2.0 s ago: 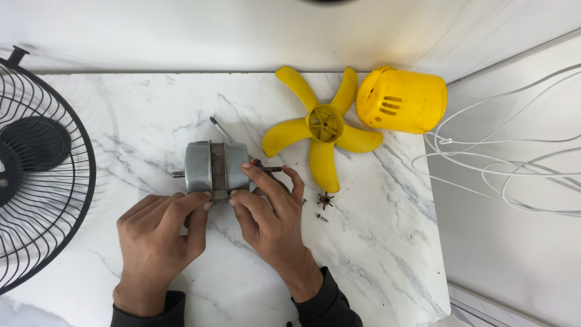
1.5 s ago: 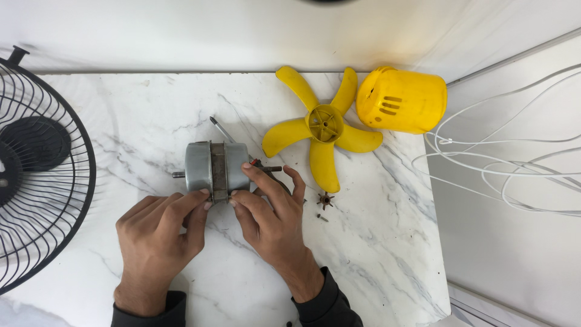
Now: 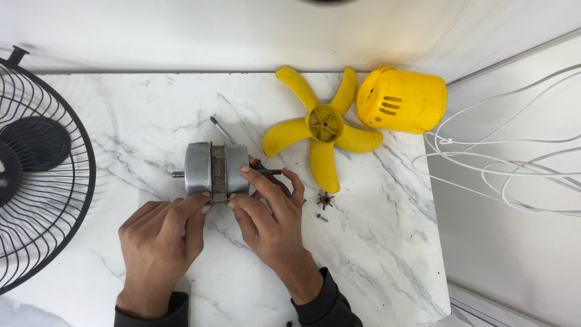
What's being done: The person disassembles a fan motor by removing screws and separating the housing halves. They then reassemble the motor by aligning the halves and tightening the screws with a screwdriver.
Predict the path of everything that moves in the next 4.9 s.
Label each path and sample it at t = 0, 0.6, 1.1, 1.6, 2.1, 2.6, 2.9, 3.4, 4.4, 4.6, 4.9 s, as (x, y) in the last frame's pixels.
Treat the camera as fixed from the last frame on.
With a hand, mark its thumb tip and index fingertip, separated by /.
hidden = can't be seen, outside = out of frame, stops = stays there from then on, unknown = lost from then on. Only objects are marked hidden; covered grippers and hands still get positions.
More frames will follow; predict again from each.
long motor housing bolt: (221, 203) (221, 200) (222, 199) (222, 199) (222, 197) (222, 198) (222, 197) (223, 197) (235, 189) stops
left hand: (205, 201)/(196, 195) (205, 199)/(197, 198) (208, 203)/(196, 193) (204, 200)/(199, 196) (205, 198)/(199, 194) (204, 201)/(197, 195) (200, 201)/(197, 192) (204, 200)/(198, 194) (175, 208)/(172, 207) (177, 208)/(174, 206) (199, 200)/(193, 198)
right hand: (231, 204)/(237, 200) (233, 201)/(239, 199) (234, 200)/(238, 196) (234, 200)/(238, 197) (233, 198)/(239, 196) (233, 200)/(238, 198) (233, 199)/(239, 197) (233, 199)/(239, 196) (244, 194)/(249, 191) stops

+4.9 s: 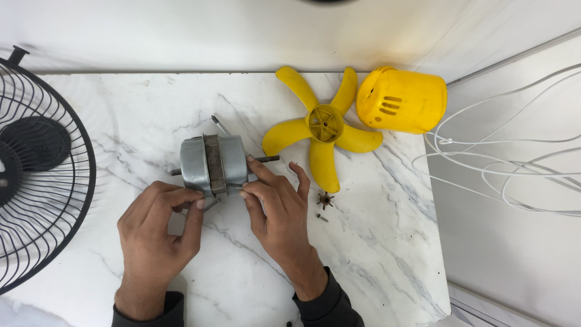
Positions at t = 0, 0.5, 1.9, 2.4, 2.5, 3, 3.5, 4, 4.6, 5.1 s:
grey metal fan motor: (214, 165) (216, 165) (215, 160) (214, 160) (214, 161) (187, 159) (186, 157) (188, 160) (160, 150) (160, 151)
screwdriver with red and black handle: (251, 163) (251, 163) (251, 163) (251, 163) (251, 163) (252, 162) (252, 162) (266, 154) (250, 175) (274, 157)
long motor housing bolt: (235, 187) (240, 185) (232, 205) (245, 217) stops
left hand: (199, 199)/(193, 197) (213, 207)/(208, 207) (208, 218)/(208, 214) (244, 193)/(194, 155) (242, 193)/(193, 153) (185, 177)/(143, 149) (181, 172)/(140, 145) (206, 185)/(154, 157) (199, 178)/(131, 150) (199, 176)/(131, 150)
right hand: (244, 192)/(248, 189) (250, 189)/(254, 184) (224, 222)/(235, 220) (257, 186)/(266, 180) (256, 186)/(267, 173) (254, 183)/(266, 170) (257, 182)/(265, 168) (266, 180)/(279, 168) (262, 197)/(276, 180) (335, 167)/(327, 151)

